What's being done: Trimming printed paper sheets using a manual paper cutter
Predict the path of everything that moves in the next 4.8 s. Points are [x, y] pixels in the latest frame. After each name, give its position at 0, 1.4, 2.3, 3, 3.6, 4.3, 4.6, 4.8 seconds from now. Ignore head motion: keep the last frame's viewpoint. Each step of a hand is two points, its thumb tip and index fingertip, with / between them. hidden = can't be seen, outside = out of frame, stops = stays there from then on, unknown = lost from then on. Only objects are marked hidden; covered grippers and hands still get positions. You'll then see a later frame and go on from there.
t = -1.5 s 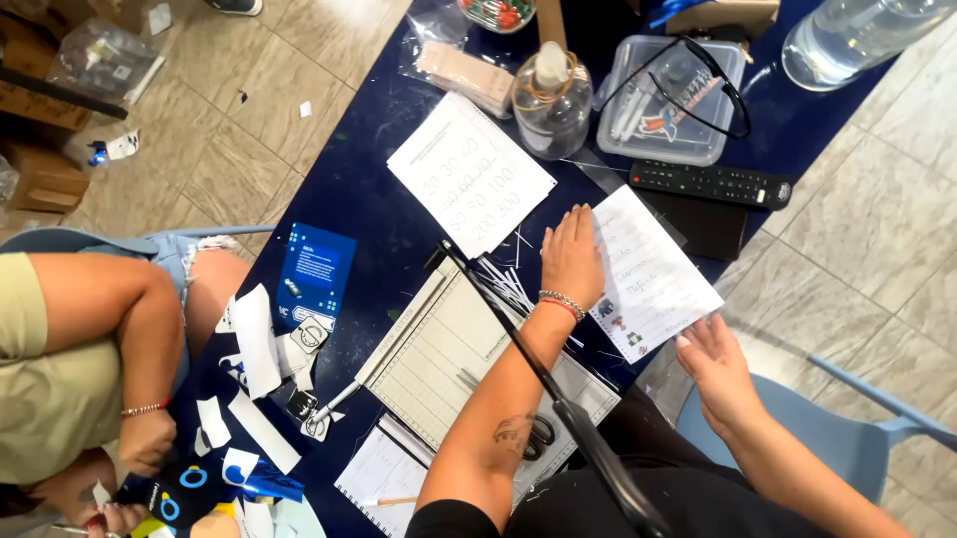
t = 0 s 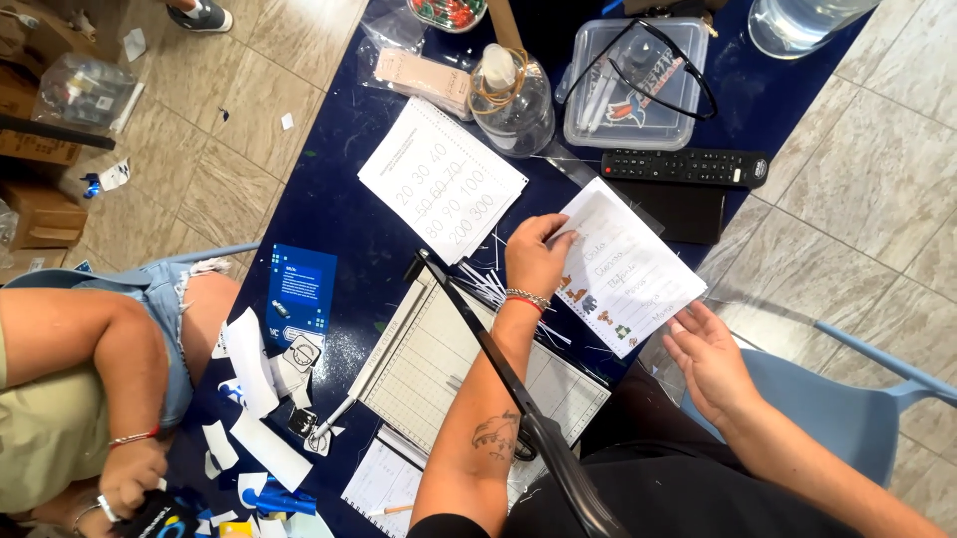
stack of printed worksheets with animal pictures: [625, 269] [628, 270] [643, 442] [545, 395] [545, 395] [568, 388] [525, 384] [527, 362]
number tracing sheet (20 30 40): [443, 179] [443, 179] [443, 179] [443, 179] [447, 174] [302, 266] [383, 394] [423, 429]
left hand: [578, 236]/[570, 221] [567, 240]/[573, 218] [540, 431]/[552, 434] [437, 364]/[452, 354] [428, 196]/[393, 207] [316, 304]/[307, 300] [408, 419]/[400, 402] [396, 447]/[380, 414]
right hand: [674, 330]/[701, 304] [672, 334]/[696, 302] [697, 432]/[698, 426] [598, 428]/[585, 377] [602, 409]/[582, 381] [613, 404]/[598, 385] [579, 411]/[567, 392] [587, 395]/[576, 377]

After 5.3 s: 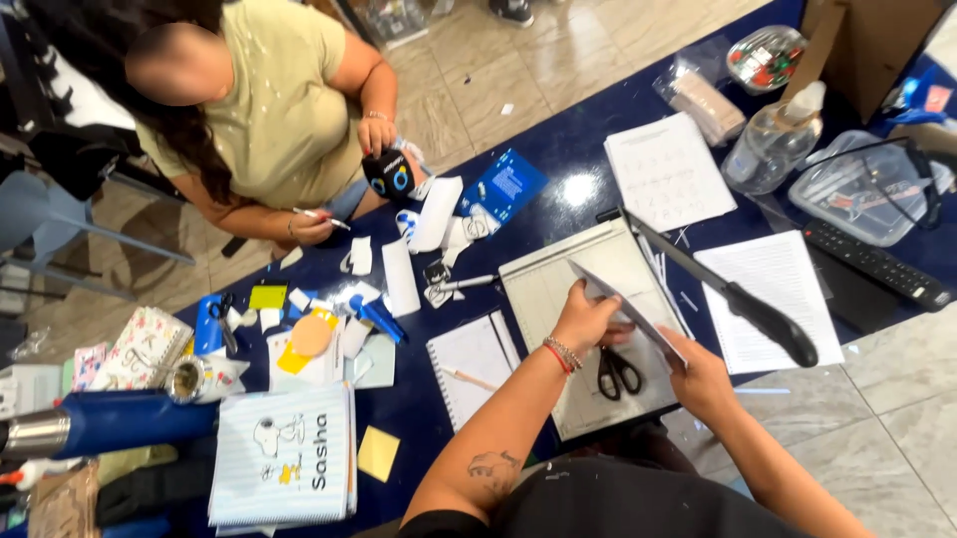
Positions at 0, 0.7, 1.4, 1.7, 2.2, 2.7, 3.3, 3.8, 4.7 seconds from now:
stack of printed worksheets with animal pictures: [634, 317] [633, 303] [649, 292] [649, 287] [597, 314] [580, 332] [593, 346] [620, 352] [641, 327]
number tracing sheet (20 30 40): [625, 311] [628, 299] [644, 291] [645, 285] [588, 311] [563, 327] [591, 342] [617, 351] [637, 326]
left hand: [621, 296]/[587, 280] [589, 266]/[597, 260] [589, 269]/[595, 265] [585, 272]/[591, 266] [518, 324]/[522, 312] [502, 345]/[514, 326] [532, 347]/[544, 365] [571, 339]/[580, 328] [585, 327]/[585, 320]
right hand: [666, 347]/[655, 330] [677, 333]/[669, 322] [679, 317]/[678, 314] [671, 315]/[673, 303] [609, 354]/[615, 320] [586, 376]/[594, 345] [676, 380]/[688, 346] [678, 374]/[680, 358] [694, 346]/[696, 336]

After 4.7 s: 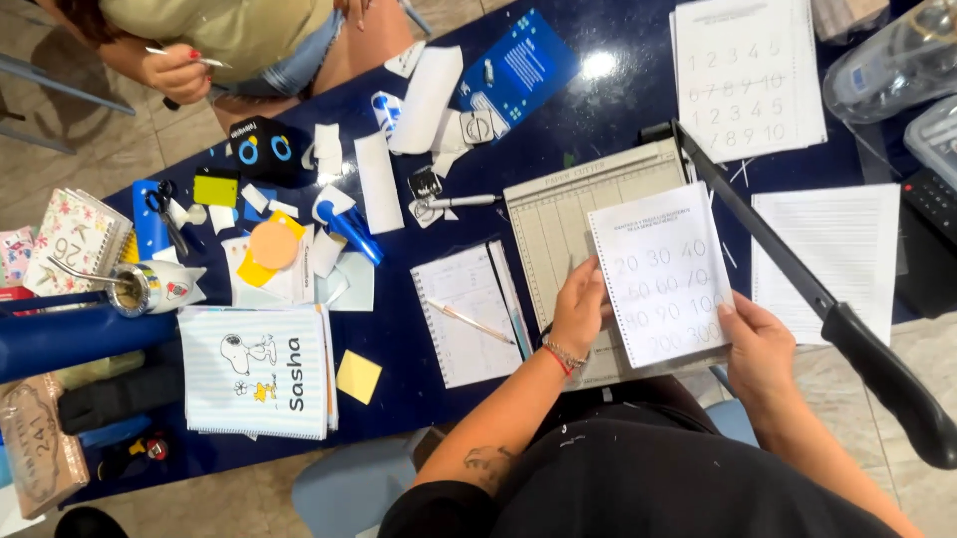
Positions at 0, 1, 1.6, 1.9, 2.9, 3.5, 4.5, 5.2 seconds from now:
stack of printed worksheets with animal pictures: [664, 276] [661, 239] [652, 236] stops
number tracing sheet (20 30 40): [659, 276] [655, 238] [647, 236] stops
left hand: [598, 273]/[597, 256] [667, 241]/[655, 199] [691, 266]/[679, 179] [689, 268]/[678, 179] [687, 266]/[675, 178] stops
right hand: [722, 308]/[724, 293] [710, 273]/[721, 253] [709, 274]/[719, 255] [708, 274]/[717, 254] [705, 272]/[713, 252] [713, 304]/[738, 281] [721, 297]/[736, 284] [724, 307]/[720, 291]

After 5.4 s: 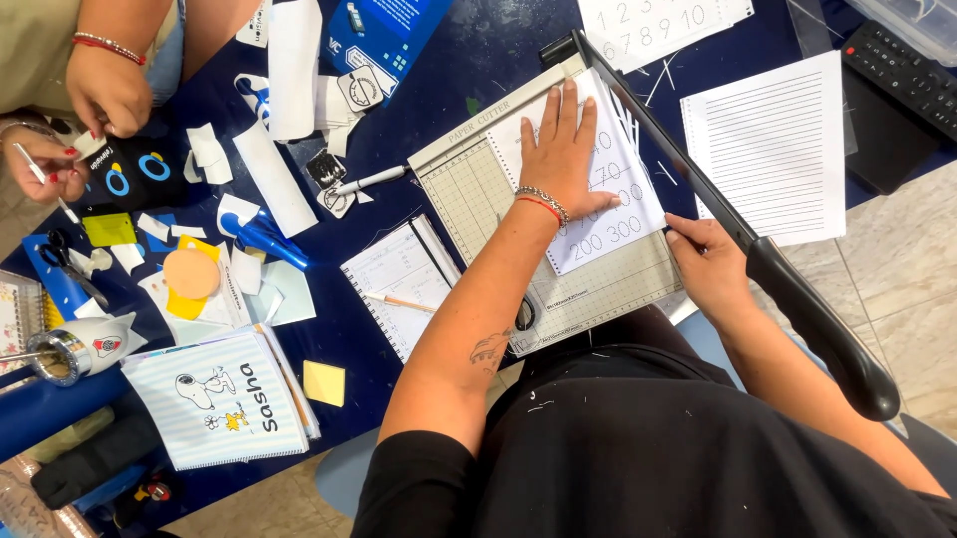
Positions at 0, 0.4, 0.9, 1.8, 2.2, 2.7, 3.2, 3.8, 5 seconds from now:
paper cutter blade arm with black handle: [736, 226] [736, 226] [736, 226] [702, 256] [699, 258] [684, 249] [677, 238] [668, 226] [674, 232]
right hand: [672, 235]/[666, 218] [671, 236]/[667, 219] [848, 408]/[872, 307] [740, 343]/[751, 301] [736, 338]/[745, 297] [721, 337]/[728, 306] [713, 333]/[720, 305] [702, 318]/[707, 297] [705, 334]/[706, 276]

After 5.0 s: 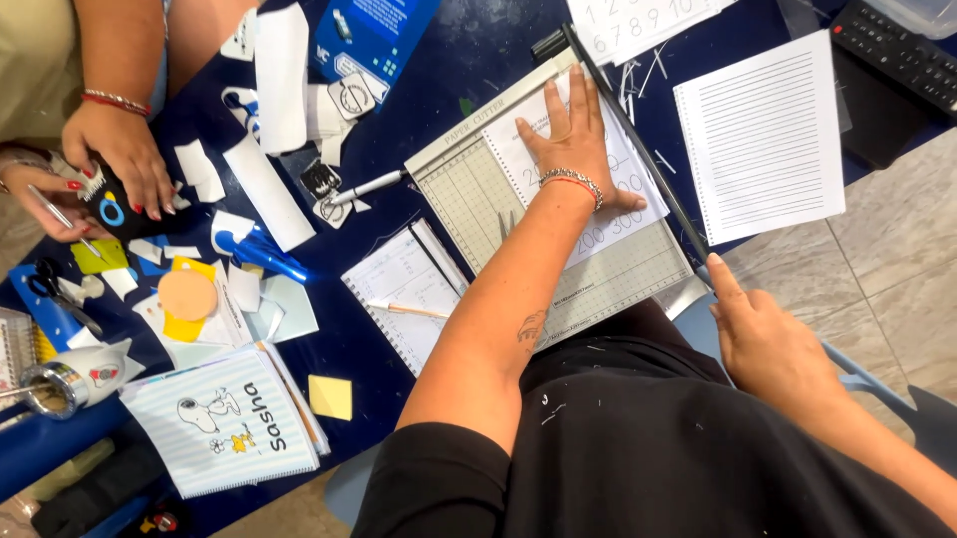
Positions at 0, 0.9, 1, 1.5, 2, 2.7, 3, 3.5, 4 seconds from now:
stack of printed worksheets with animal pictures: [580, 167] [575, 166] [575, 167] [575, 166] [577, 168] [577, 169] [574, 165] [581, 163] [567, 196]
number tracing sheet (20 30 40): [576, 167] [572, 166] [572, 167] [572, 166] [574, 168] [573, 169] [571, 166] [571, 164] [532, 191]
paper cutter blade arm with black handle: [679, 217] [666, 208] [665, 208] [666, 207] [670, 206] [766, 176] [772, 166] stops
left hand: [649, 213]/[588, 82] [648, 212]/[587, 84] [647, 213]/[587, 83] [650, 212]/[588, 82] [648, 211]/[586, 81] [643, 213]/[586, 83] [645, 210]/[586, 81] [651, 202]/[590, 88] [605, 211]/[559, 177]
right hand: [716, 318]/[713, 259] [704, 314]/[702, 265] [702, 313]/[701, 265] [701, 307]/[699, 262] [712, 305]/[711, 256] outside/[838, 210] [693, 202]/[683, 188] [645, 215]/[660, 179] [635, 264]/[619, 257]

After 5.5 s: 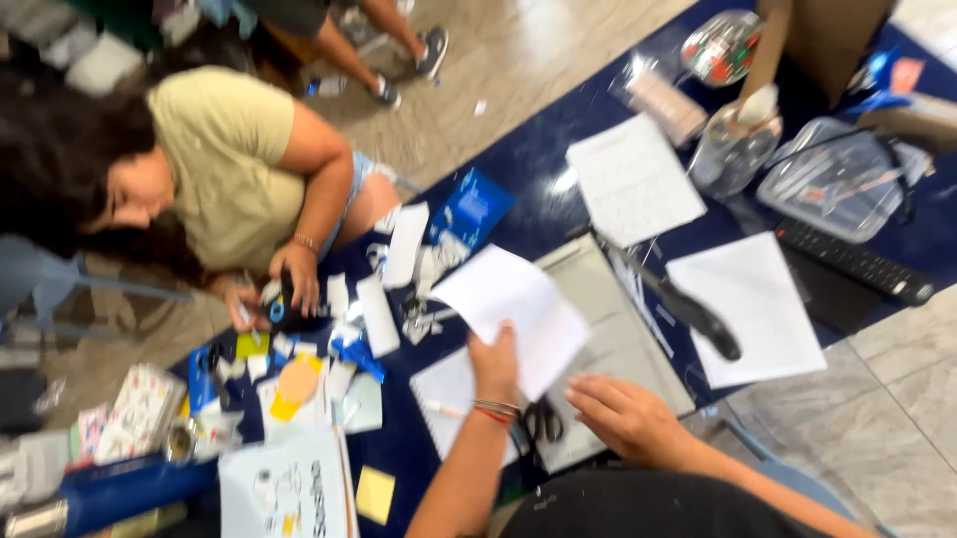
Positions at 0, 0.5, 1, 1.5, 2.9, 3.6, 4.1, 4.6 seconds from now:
stack of printed worksheets with animal pictures: [511, 317] [623, 176] [629, 182] [634, 183] stops
number tracing sheet (20 30 40): hidden hidden hidden hidden [595, 139] [541, 358] [594, 374] [589, 356]
left hand: [506, 322]/[493, 309] [601, 168]/[591, 165] [608, 186]/[593, 192] [608, 190]/[587, 192] [577, 177]/[569, 182] [511, 374]/[512, 380] [555, 379]/[554, 379] [647, 352]/[644, 328]
right hand: [578, 415]/[569, 395] [727, 410]/[723, 390] [735, 403]/[734, 383] [801, 373]/[831, 357] [762, 366]/[798, 350] [762, 372]/[817, 334] [763, 367]/[831, 336] [763, 373]/[821, 339]

